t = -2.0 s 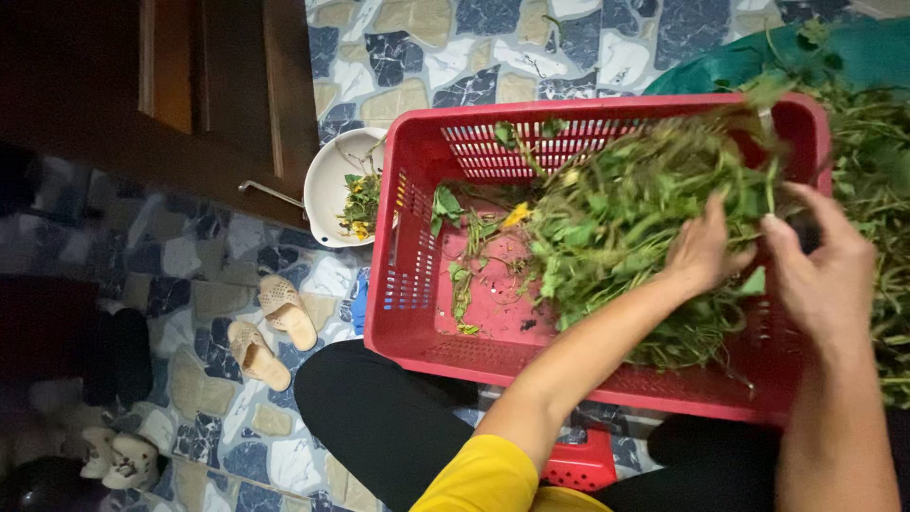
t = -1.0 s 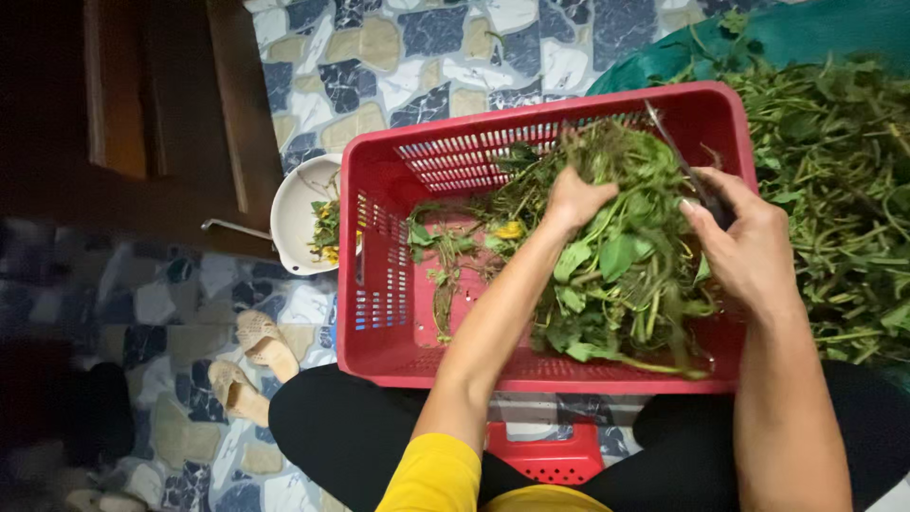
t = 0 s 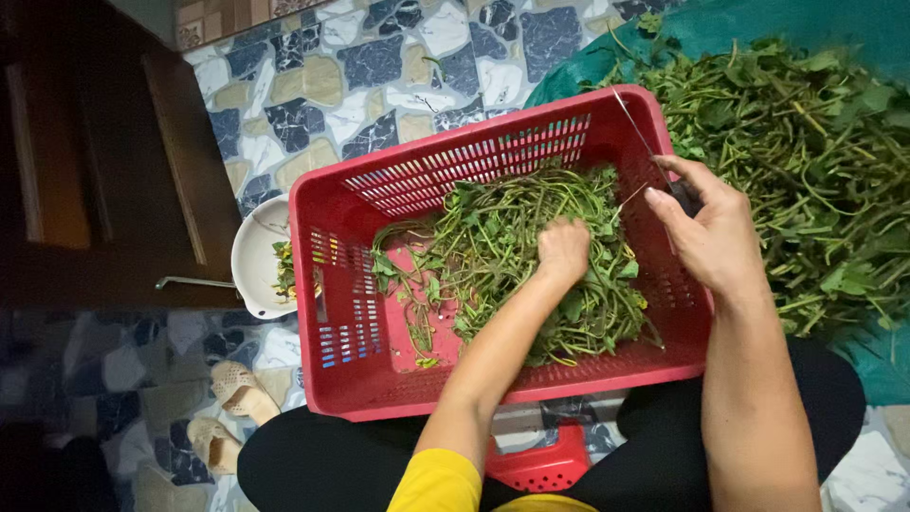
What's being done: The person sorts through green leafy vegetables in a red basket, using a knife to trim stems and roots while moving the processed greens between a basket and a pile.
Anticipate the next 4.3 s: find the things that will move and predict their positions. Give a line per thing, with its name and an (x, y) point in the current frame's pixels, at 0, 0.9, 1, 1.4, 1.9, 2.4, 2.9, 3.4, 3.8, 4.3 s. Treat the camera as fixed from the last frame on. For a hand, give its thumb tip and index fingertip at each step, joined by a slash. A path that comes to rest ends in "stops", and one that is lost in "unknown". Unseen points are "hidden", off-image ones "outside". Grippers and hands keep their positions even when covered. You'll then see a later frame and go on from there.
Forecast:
knife with black handle: (660, 164) (609, 206) (610, 185) (613, 190) (611, 192) (554, 217) (547, 212) (566, 198) (555, 218) (633, 145)
thick green stem piece: hidden hidden hidden hidden hidden (575, 162) (582, 166) (593, 188) (583, 178) (557, 185)
left hand: (572, 241)/(567, 227) (539, 200)/(527, 174) (537, 221)/(527, 190) (557, 262)/(556, 232) (575, 244)/(572, 229) (538, 220)/(530, 204) (533, 216)/(536, 206) (545, 223)/(550, 215) (536, 229)/(536, 218) (527, 218)/(531, 219)
right hand: (649, 195)/(659, 160) (587, 235)/(599, 218) (598, 223)/(601, 211) (601, 228)/(601, 208) (604, 220)/(610, 198) (573, 231)/(592, 176) (561, 233)/(581, 161) (586, 218)/(581, 195) (574, 231)/(576, 178) (641, 162)/(642, 138)

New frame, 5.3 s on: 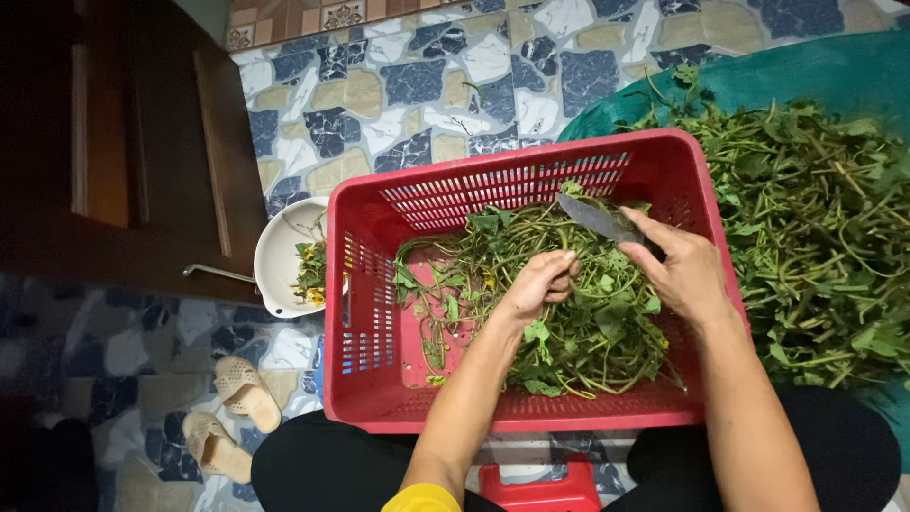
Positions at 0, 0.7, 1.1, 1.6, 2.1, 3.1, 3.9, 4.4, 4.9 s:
knife with black handle: (614, 230) (633, 217) (582, 257) (627, 217) (839, 182) (764, 178) (678, 213) (698, 198) (815, 194)
thin green vine stem: hidden hidden (632, 232) (695, 232) (854, 174) hidden hidden hidden hidden
long thick green stalk: hidden hidden hidden hidden hidden (622, 214) (680, 220) (674, 220) hidden
left hand: (569, 254)/(570, 274) (564, 245)/(571, 238) (574, 259)/(581, 246) (584, 261)/(583, 255) (608, 268)/(606, 257) (599, 240)/(589, 226) (631, 223)/(629, 210) (665, 235)/(665, 229) (660, 271)/(664, 272)
right hand: (617, 246)/(623, 204) (650, 238)/(697, 189) (602, 269)/(614, 214) (641, 235)/(648, 209) (787, 202)/(845, 162) (732, 201)/(727, 210) (713, 224)/(711, 194) (714, 210)/(706, 216) (827, 171)/(793, 200)

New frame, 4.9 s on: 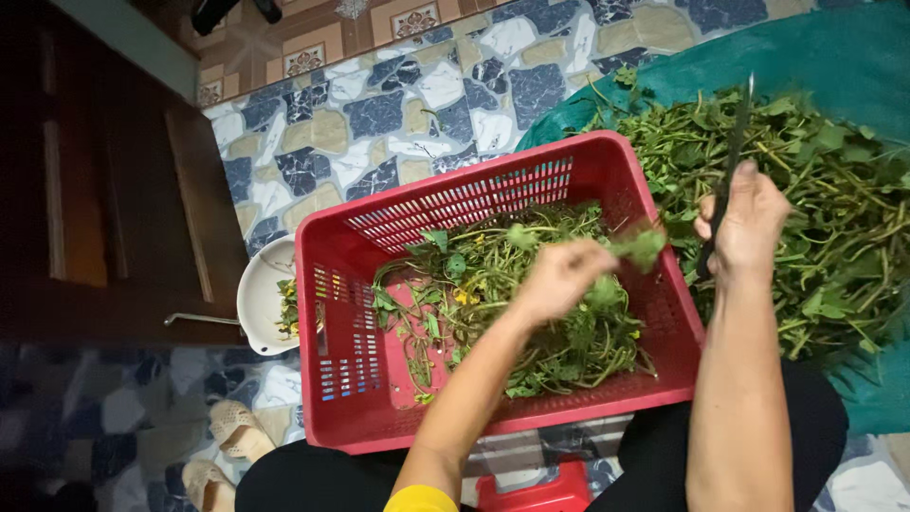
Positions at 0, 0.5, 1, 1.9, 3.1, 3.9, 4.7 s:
knife with black handle: (729, 178) (670, 196) (673, 174) (658, 202) (734, 177) (787, 144) (663, 196)
forked green stem with leaves: (633, 249) (611, 207) (604, 203) (608, 201) hidden hidden hidden
long curved green stalk: hidden hidden hidden hidden (602, 122) (612, 227) (615, 197)
left hand: (607, 263)/(613, 264) (607, 221)/(610, 221) (601, 216)/(601, 226) (622, 213)/(623, 218) (550, 167)/(557, 153) (573, 252)/(573, 255) (564, 231)/(569, 226)
right hand: (734, 156)/(713, 186) (680, 190)/(656, 207) (664, 189)/(662, 194) (675, 195)/(657, 181) (736, 178)/(738, 165) (784, 165)/(827, 150) (677, 197)/(668, 191)

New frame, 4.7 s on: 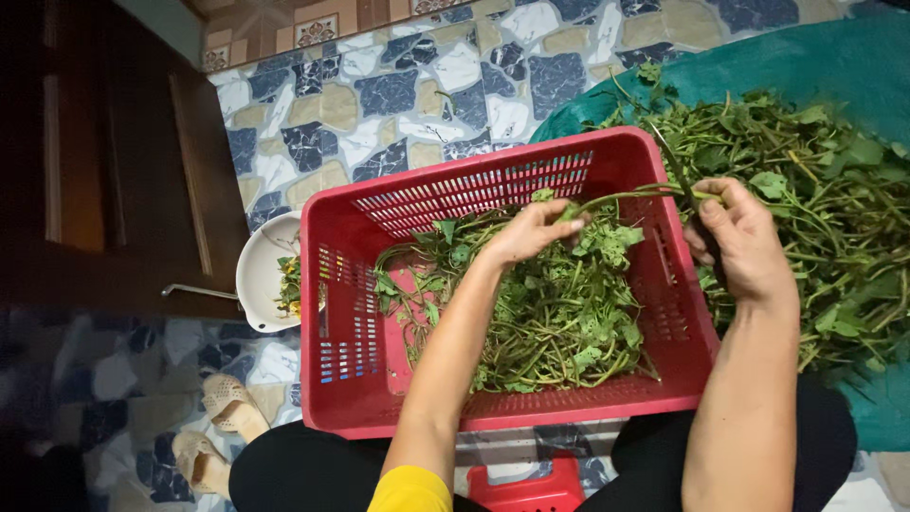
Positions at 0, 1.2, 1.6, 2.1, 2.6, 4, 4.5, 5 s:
knife with black handle: (688, 196) (759, 157) (643, 211) (734, 193) (836, 174) (662, 186) (671, 219) (730, 219)
branching leafy green shoot: hidden (614, 215) (627, 224) (638, 191) (699, 137) hidden hidden hidden
left hand: (580, 225)/(585, 220) (595, 233)/(581, 193) (598, 246)/(593, 190) (551, 244)/(547, 204) (544, 244)/(532, 214) (638, 212)/(635, 195) (623, 215)/(631, 188) (544, 241)/(554, 227)
right hand: (704, 198)/(694, 191) (746, 188)/(827, 152) (661, 223)/(661, 211) (759, 191)/(735, 187) (854, 194)/(814, 207) (665, 203)/(691, 181) (673, 216)/(686, 174) (734, 187)/(732, 173)

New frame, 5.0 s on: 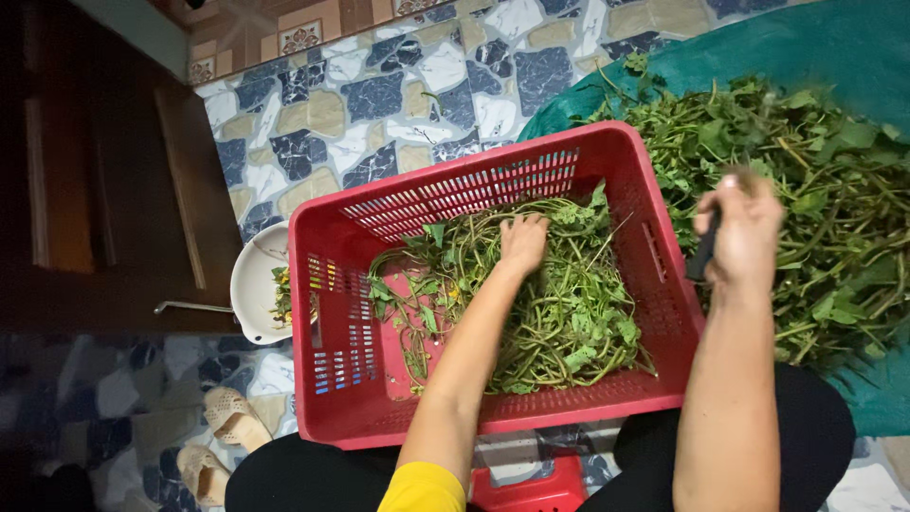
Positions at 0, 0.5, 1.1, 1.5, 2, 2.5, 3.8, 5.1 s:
knife with black handle: (722, 206) (645, 184) (606, 185) (555, 250) (579, 200) (575, 220) (577, 211) (740, 167)
short curved green stem: hidden (586, 153) (608, 182) (611, 177) (613, 172) hidden hidden hidden
long bare green vine: hidden hidden hidden hidden hidden (692, 190) (635, 215) hidden
left hand: (539, 234)/(549, 219) (560, 194)/(558, 180) (562, 245)/(564, 235) (541, 234)/(544, 240) (535, 247)/(529, 228) (536, 218)/(548, 206) (562, 229)/(572, 226) (551, 250)/(524, 254)
right hand: (725, 173)/(723, 158) (652, 196)/(653, 160) (619, 209)/(619, 174) (574, 268)/(576, 208) (597, 230)/(591, 197) (598, 246)/(612, 170) (599, 227)/(611, 204) (731, 188)/(824, 166)

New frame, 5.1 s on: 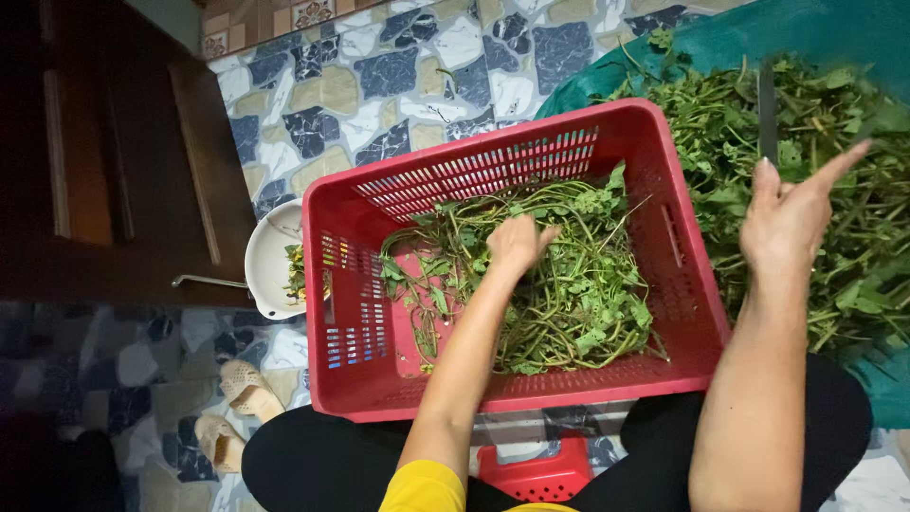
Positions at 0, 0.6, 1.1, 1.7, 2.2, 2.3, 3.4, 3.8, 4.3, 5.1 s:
knife with black handle: (768, 149) (622, 200) (625, 231) (613, 216) (693, 141) (706, 138) (774, 132) (680, 167) (634, 189) (597, 208)
small leafy green sprig: hidden (567, 134) (589, 151) (559, 206) (623, 186) (629, 192) hidden hidden hidden hidden
wavy light green stalk: hidden hidden hidden hidden hidden hidden (616, 174) (649, 177) (649, 178) hidden
left hand: (565, 235)/(537, 239) (576, 141)/(582, 150) (564, 174)/(575, 186) (549, 200)/(559, 211) (562, 222)/(572, 232) (572, 226)/(582, 238) (581, 196)/(589, 204) (600, 182)/(617, 178) (584, 242)/(588, 234) (567, 249)/(574, 242)
right hand: (758, 171)/(860, 148) (639, 213)/(615, 188) (614, 246)/(604, 219) (634, 214)/(595, 202) (697, 167)/(710, 155) (706, 164)/(720, 154) (761, 149)/(822, 132) (694, 173)/(662, 156) (659, 199)/(621, 181) (612, 222)/(626, 202)

